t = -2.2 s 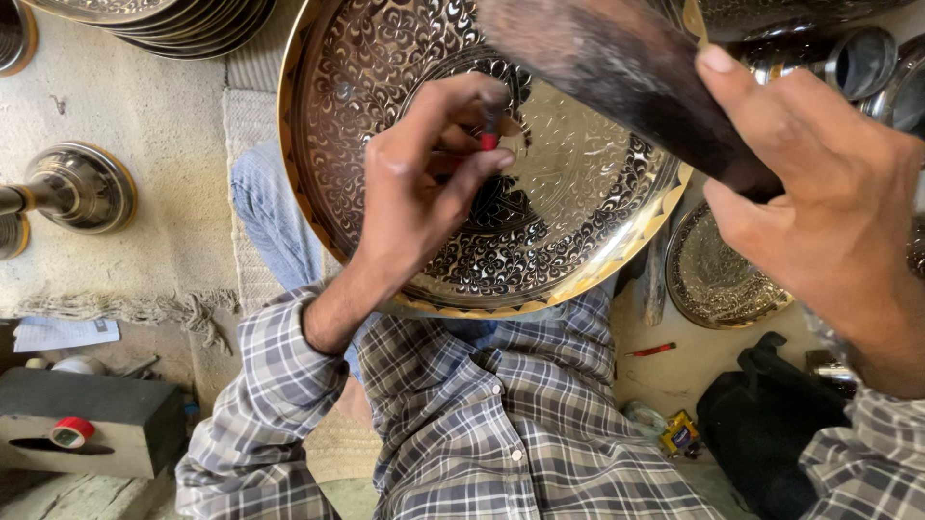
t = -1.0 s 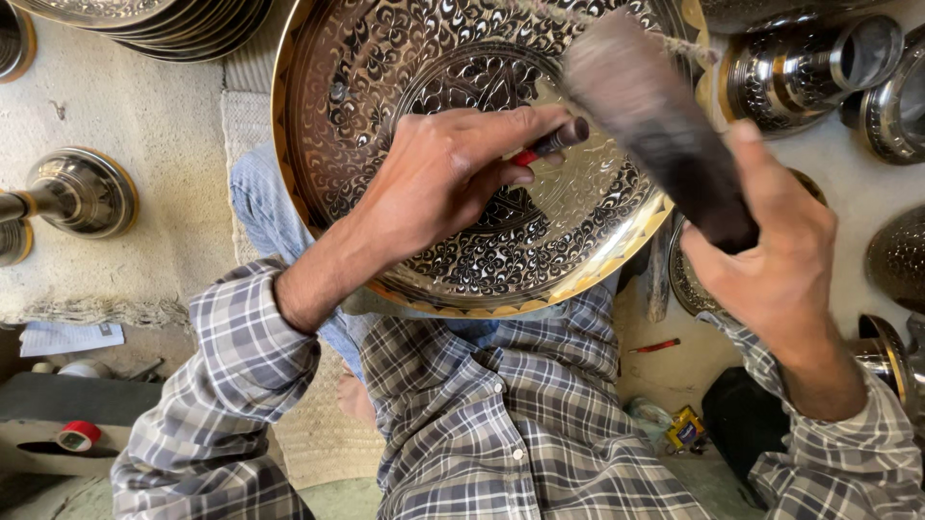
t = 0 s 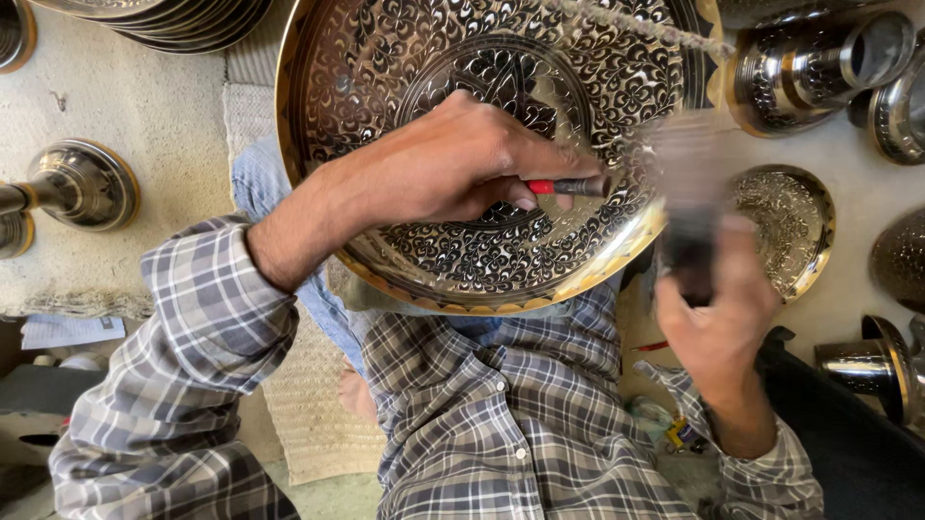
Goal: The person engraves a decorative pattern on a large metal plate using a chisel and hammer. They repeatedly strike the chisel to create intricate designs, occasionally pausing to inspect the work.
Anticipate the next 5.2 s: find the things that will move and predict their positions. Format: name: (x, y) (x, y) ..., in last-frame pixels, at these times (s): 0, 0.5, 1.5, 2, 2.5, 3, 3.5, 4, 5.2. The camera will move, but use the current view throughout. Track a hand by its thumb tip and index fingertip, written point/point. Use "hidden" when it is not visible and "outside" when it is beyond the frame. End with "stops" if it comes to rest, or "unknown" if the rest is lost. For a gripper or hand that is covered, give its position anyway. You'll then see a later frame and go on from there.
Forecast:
metal chisel with red tape: (559, 186) (499, 127) (462, 148) (465, 142) (490, 133) (536, 136) (574, 171) (553, 153) (498, 131)
dark wooden mallet stick: (691, 214) (819, 113) (551, 48) (568, 45) (603, 63) (658, 84) (711, 153) (686, 210) (632, 97)
left hand: (509, 185)/(588, 171) (504, 143)/(502, 88) (483, 154)/(450, 114) (489, 146)/(453, 117) (502, 146)/(480, 101) (521, 154)/(550, 95) (527, 181)/(602, 147) (528, 166)/(582, 133) (498, 148)/(508, 87)
right hand: (670, 267)/(731, 214) (740, 189)/(860, 90) (682, 120)/outside (721, 122)/(608, 39) (719, 141)/(661, 9) (719, 174)/(738, 46) (699, 238)/(764, 151) (667, 271)/(732, 218) (718, 168)/(690, 54)

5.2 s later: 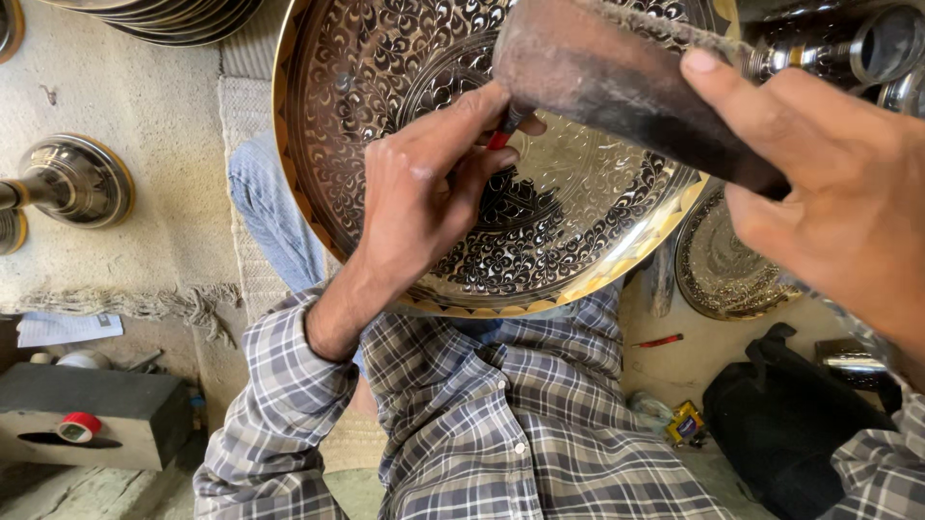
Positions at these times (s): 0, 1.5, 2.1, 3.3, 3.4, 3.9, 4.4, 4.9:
metal chisel with red tape: (504, 130) (505, 147) (535, 158) (554, 178) (554, 181) (558, 187) (553, 167) (509, 149)
dark wooden mallet stick: (643, 95) (648, 90) (877, 177) (767, 159) (831, 164) (738, 161) (845, 198) (716, 108)
left hand: (504, 147)/(515, 85) (512, 162)/(509, 112) (521, 180)/(544, 120) (507, 187)/(575, 146) (508, 189)/(575, 146) (519, 201)/(586, 160) (523, 186)/(579, 139) (502, 159)/(520, 116)
right hand: (730, 169)/(706, 52) (734, 174)/(718, 61) (754, 236)/(849, 162) (710, 231)/(824, 159) (718, 228)/(857, 164) (697, 244)/(769, 155) (734, 222)/(867, 156) (711, 183)/(749, 81)

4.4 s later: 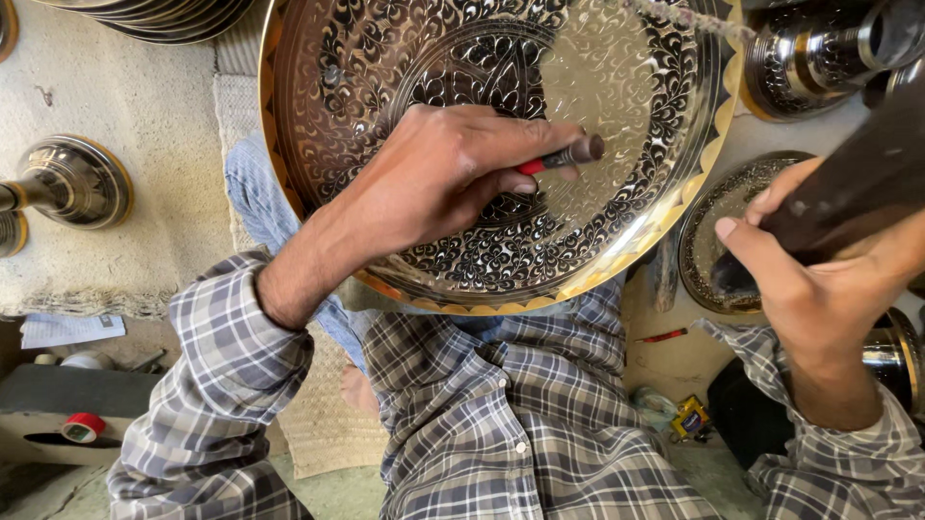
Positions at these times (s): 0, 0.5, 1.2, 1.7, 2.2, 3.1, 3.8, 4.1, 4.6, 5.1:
metal chisel with red tape: (549, 160) (503, 143) (462, 155) (462, 163) (413, 166) (556, 72) (595, 158) (596, 167) (592, 175) (594, 153)
dark wooden mallet stick: (853, 188) (717, 96) (606, 65) (576, 101) (587, 81) (733, 259) (725, 276) (746, 281) (811, 350) (710, 234)
left hand: (519, 181)/(575, 131) (497, 153)/(514, 108) (475, 159)/(462, 120) (480, 165)/(458, 134) (440, 167)/(404, 150) (554, 104)/(590, 16) (563, 181)/(658, 150) (565, 186)/(667, 159) (559, 189)/(647, 172) (564, 169)/(654, 139)
right hand: (738, 214)/(875, 143) (713, 174)/(751, 67) (769, 155)/(643, 63) (721, 146)/(638, 33) (751, 150)/(693, 41) (668, 309)/(697, 261) (626, 304)/(718, 271) (652, 292)/(774, 266) (695, 297)/(859, 326) (660, 272)/(751, 233)

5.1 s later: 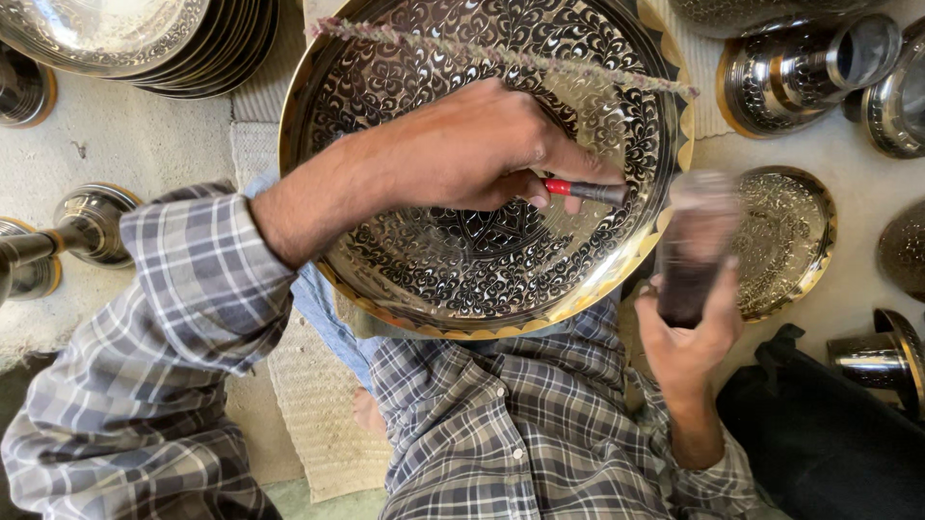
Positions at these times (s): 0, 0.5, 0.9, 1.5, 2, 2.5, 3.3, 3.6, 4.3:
metal chisel with red tape: (575, 189) (569, 162) (534, 142) (499, 132) (474, 141) (452, 157) (458, 148) (474, 143) (504, 129)
dark wooden mallet stick: (694, 253) (757, 174) (704, 144) (814, 81) (758, 67) (570, 87) (616, 51) (607, 86) (656, 86)
left hand: (550, 203)/(627, 176) (531, 175)/(604, 132) (513, 146)/(553, 102) (500, 144)/(504, 89) (483, 144)/(466, 94) (466, 160)/(431, 125) (482, 148)/(439, 127) (489, 144)/(461, 110) (512, 139)/(499, 88)
right hand: (651, 289)/(730, 252) (696, 248)/(789, 165) (721, 207)/(788, 124) (742, 159)/(764, 139) (725, 126)/(741, 77) (650, 144)/(582, 53) (754, 127)/(722, 97) (693, 129)/(642, 61) (743, 143)/(692, 39)

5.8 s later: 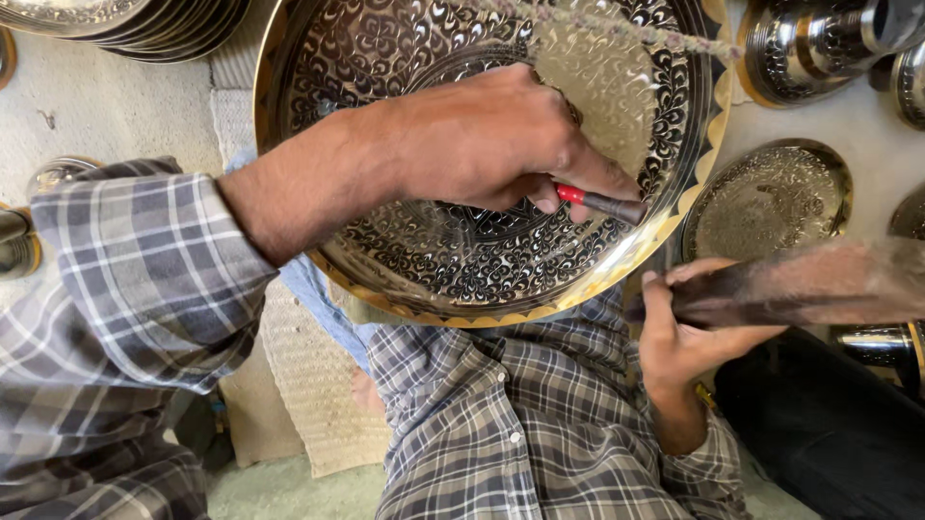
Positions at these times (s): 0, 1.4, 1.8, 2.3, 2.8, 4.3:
metal chisel with red tape: (588, 199) (519, 469) (516, 79) (554, 97) (545, 101) (534, 120)
dark wooden mallet stick: (795, 289) (781, 313) (753, 203) (838, 207) (694, 79) (676, 104)
left hand: (557, 206)/(642, 192) (596, 414)/(660, 421) (523, 111)/(527, 30) (535, 124)/(565, 49) (531, 113)/(576, 34) (523, 135)/(551, 72)
right hand: (654, 277)/(800, 276) (655, 241)/(784, 224) (637, 235)/(691, 205) (744, 231)/(902, 159) (758, 158)/(846, 23) (749, 191)/(812, 61)

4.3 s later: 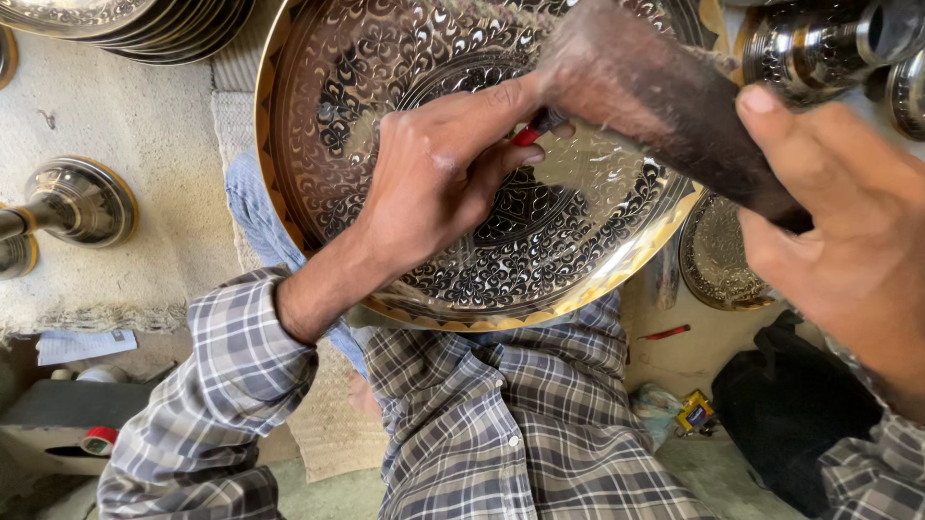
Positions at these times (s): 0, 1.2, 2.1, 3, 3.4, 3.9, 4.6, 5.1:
metal chisel with red tape: (535, 130) (525, 77) (531, 79) (501, 89) (510, 128) (517, 138) (510, 113) (605, 182)
dark wooden mallet stick: (676, 116) (773, 87) (850, 57) (692, 57) (886, 99) (719, 88) (791, 167) (770, 248)
left hand: (523, 144)/(552, 83) (534, 101)/(532, 27) (528, 95)/(542, 16) (519, 109)/(512, 33) (513, 146)/(518, 83) (514, 151)/(528, 96) (522, 130)/(537, 85) (586, 185)/(647, 165)
right hand: (749, 203)/(811, 77) (735, 172)/(850, 69) (736, 123)/(760, 73) (746, 142)/outside (774, 161)/(792, 133) (748, 172)/(778, 42) (710, 235)/(809, 143) (635, 286)/(692, 249)

